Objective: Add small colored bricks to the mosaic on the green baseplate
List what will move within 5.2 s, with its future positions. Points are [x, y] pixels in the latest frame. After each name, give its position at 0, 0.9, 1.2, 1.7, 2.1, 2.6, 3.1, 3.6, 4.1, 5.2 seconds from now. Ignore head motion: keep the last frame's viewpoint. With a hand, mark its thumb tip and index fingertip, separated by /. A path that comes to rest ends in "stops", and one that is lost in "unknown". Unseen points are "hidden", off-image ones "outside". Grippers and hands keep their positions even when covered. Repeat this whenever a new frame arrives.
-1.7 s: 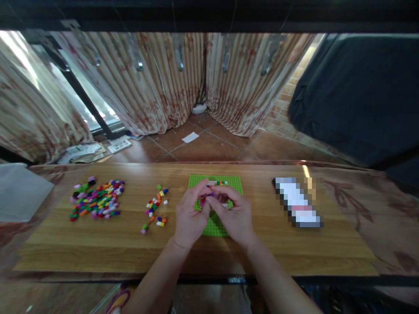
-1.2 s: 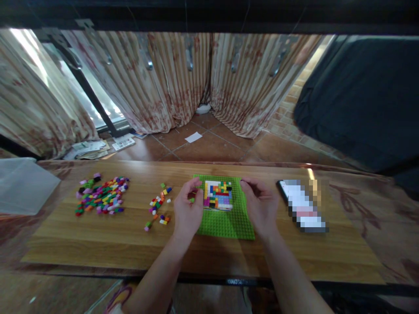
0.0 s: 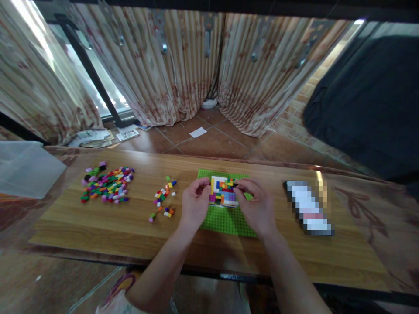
left hand: [210, 187]/[211, 181] [210, 187]/[211, 181] [210, 188]/[211, 181] [210, 188]/[211, 181] [210, 188]/[212, 182] [211, 187]/[212, 182] [217, 194]/[215, 182] [217, 194]/[215, 181] [216, 194]/[215, 182] [173, 175]/[173, 167]
right hand: [237, 189]/[233, 184] [234, 190]/[231, 187] [233, 189]/[231, 188] [233, 190]/[232, 189] [235, 188]/[233, 189] [235, 183]/[232, 187] [236, 187]/[231, 186] [234, 186]/[233, 183] [235, 179]/[235, 175] [242, 181]/[241, 177]

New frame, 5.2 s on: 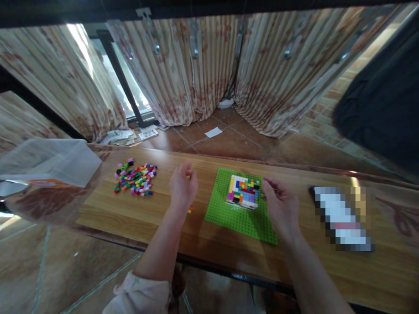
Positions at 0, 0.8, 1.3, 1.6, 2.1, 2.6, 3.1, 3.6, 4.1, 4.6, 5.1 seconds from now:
small lime green brick: hidden [224, 171] [251, 192] [265, 186] [264, 187] [259, 186] [258, 184] hidden hidden hidden hidden
small blue brick: [193, 180] [193, 180] [193, 180] [193, 180] [193, 180] [193, 180] [193, 180] [194, 180] [195, 181] [227, 181] [245, 193]
left hand: [193, 173]/[193, 165] [219, 176]/[219, 172] [243, 193]/[241, 189] [236, 186]/[234, 184] [226, 183]/[225, 182] [230, 186]/[229, 184] [231, 187]/[230, 184] [212, 178]/[212, 176] [193, 182]/[195, 179] [227, 184]/[231, 174] [244, 196]/[250, 185]
right hand: [263, 182]/[261, 178] [263, 187]/[258, 183] [248, 198]/[242, 191] [264, 191]/[255, 185] [264, 191]/[258, 190] [259, 188]/[256, 189] [257, 187]/[255, 186] [276, 182]/[275, 179] [268, 185]/[268, 182] [264, 186]/[261, 182] [249, 196]/[244, 192]

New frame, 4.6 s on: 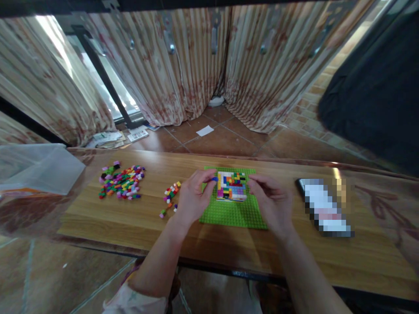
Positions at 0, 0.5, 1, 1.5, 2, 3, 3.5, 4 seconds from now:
small blue brick: [215, 179] [234, 190] [235, 182] hidden hidden hidden hidden hidden
left hand: [214, 182]/[218, 172] [232, 193]/[236, 182] [216, 185]/[220, 177] [222, 189]/[227, 182] [221, 192]/[231, 184] [170, 181]/[172, 177] [180, 182]/[183, 180] [229, 191]/[228, 193]
right hand: [250, 182]/[248, 178] [236, 193]/[232, 189] [239, 185]/[235, 183] [235, 183]/[234, 181] [234, 182]/[233, 183] [249, 180]/[250, 177] [249, 180]/[249, 177] [228, 199]/[224, 188]

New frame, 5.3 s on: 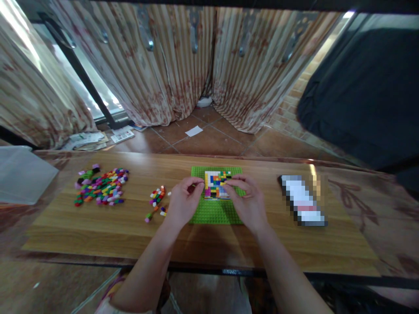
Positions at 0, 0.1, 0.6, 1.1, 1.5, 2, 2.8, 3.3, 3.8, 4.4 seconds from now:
small orange brick: [162, 188] [162, 188] [162, 188] [162, 188] [162, 188] [162, 188] hidden hidden [180, 181] [216, 192]
left hand: [202, 185]/[205, 185] [203, 186]/[206, 185] [203, 187]/[206, 186] [204, 189]/[207, 186] [206, 189]/[208, 187] [206, 190]/[208, 187] [180, 183]/[186, 179] [162, 190]/[165, 191] [183, 183]/[185, 179] [214, 196]/[214, 190]
right hand: [226, 185]/[224, 185] [227, 184]/[224, 183] [227, 184]/[226, 182] [224, 181]/[228, 178] [222, 180]/[228, 179] [223, 180]/[226, 180] [234, 181]/[234, 180] [233, 182]/[234, 181] [235, 178]/[234, 175] [218, 197]/[215, 196]

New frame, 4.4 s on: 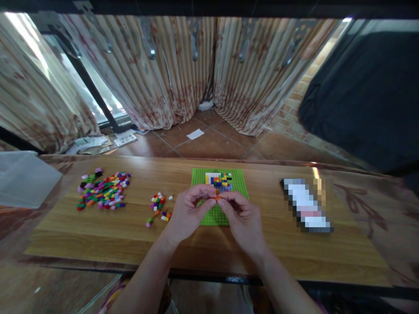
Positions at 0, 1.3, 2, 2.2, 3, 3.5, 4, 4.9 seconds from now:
small orange brick: [217, 197] [228, 185] [228, 185] [226, 185] [214, 193] [217, 192] [228, 182] hidden
left hand: [216, 201]/[216, 195] [200, 196]/[206, 189] [202, 197]/[207, 189] [201, 197]/[207, 189] [211, 195]/[212, 186] [217, 197]/[217, 186] [204, 191]/[199, 181] [208, 196]/[204, 182]
right hand: [219, 202]/[216, 201] [232, 185]/[227, 186] [232, 185]/[226, 184] [231, 187]/[224, 185] [221, 195]/[216, 189] [225, 195]/[222, 195] [232, 183]/[229, 184] [228, 178]/[229, 181]

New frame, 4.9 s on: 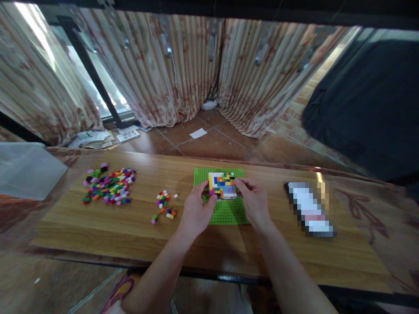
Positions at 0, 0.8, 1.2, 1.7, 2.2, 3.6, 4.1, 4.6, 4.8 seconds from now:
left hand: [213, 195]/[209, 182] [214, 196]/[210, 182] [215, 196]/[212, 182] [214, 193]/[212, 183] [211, 192]/[211, 182] [210, 193]/[212, 185] [187, 187]/[190, 182] [173, 199]/[179, 197] [175, 195]/[179, 196]
right hand: [234, 179]/[234, 181] [234, 181]/[235, 182] [239, 182]/[235, 185] [226, 190]/[234, 181] [226, 188]/[232, 178] [230, 189]/[232, 182] [230, 191]/[231, 185] unknown

